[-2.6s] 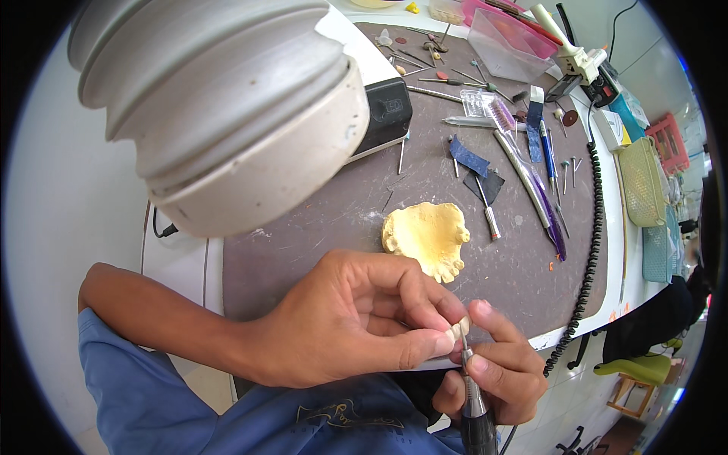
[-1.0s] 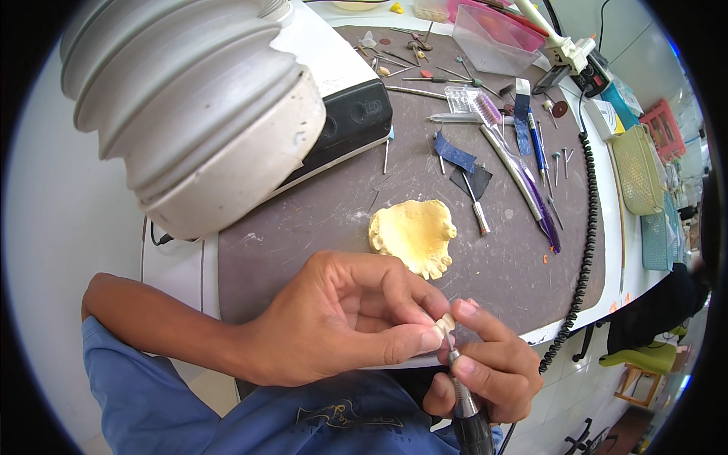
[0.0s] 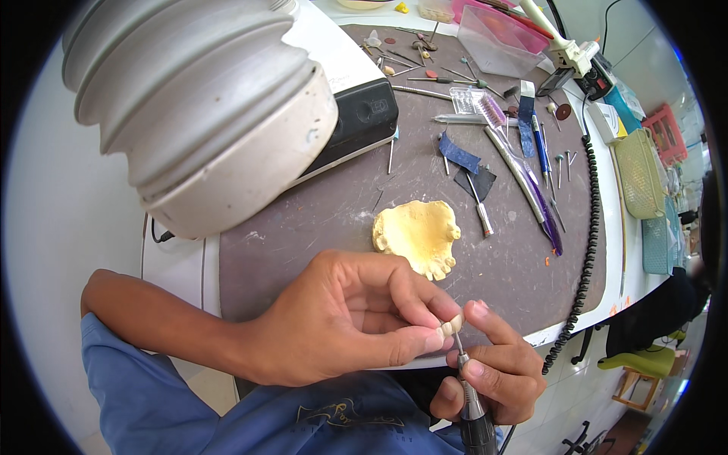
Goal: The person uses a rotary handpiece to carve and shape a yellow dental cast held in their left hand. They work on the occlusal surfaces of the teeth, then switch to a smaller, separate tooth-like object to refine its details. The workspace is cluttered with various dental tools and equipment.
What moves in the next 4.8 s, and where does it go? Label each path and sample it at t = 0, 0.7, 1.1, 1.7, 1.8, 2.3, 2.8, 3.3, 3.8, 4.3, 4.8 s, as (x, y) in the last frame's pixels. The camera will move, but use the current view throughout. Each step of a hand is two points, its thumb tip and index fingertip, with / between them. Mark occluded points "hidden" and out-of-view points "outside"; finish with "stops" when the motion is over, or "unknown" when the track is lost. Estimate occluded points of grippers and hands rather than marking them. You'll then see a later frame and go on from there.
right hand: (422, 380)/(463, 361) (423, 376)/(462, 358) (439, 386)/(465, 366) (430, 372)/(473, 355) stops

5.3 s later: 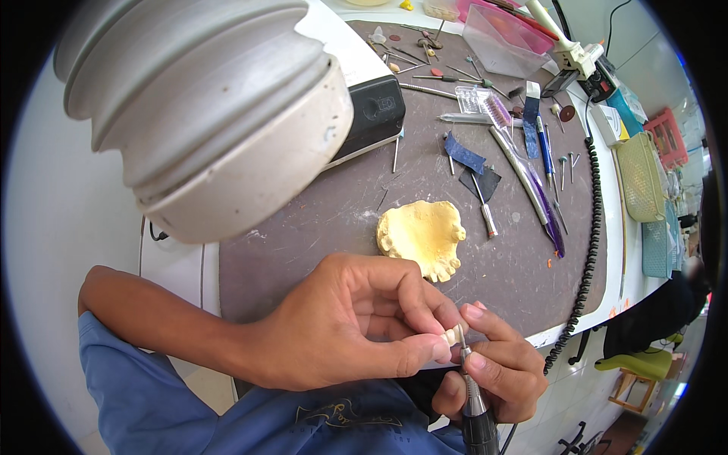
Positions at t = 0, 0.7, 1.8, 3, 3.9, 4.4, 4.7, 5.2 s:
right hand: (426, 377)/(466, 356) (425, 377)/(467, 356) (431, 373)/(478, 350) (438, 368)/(483, 352) (447, 369)/(491, 354) (435, 370)/(478, 353) stops

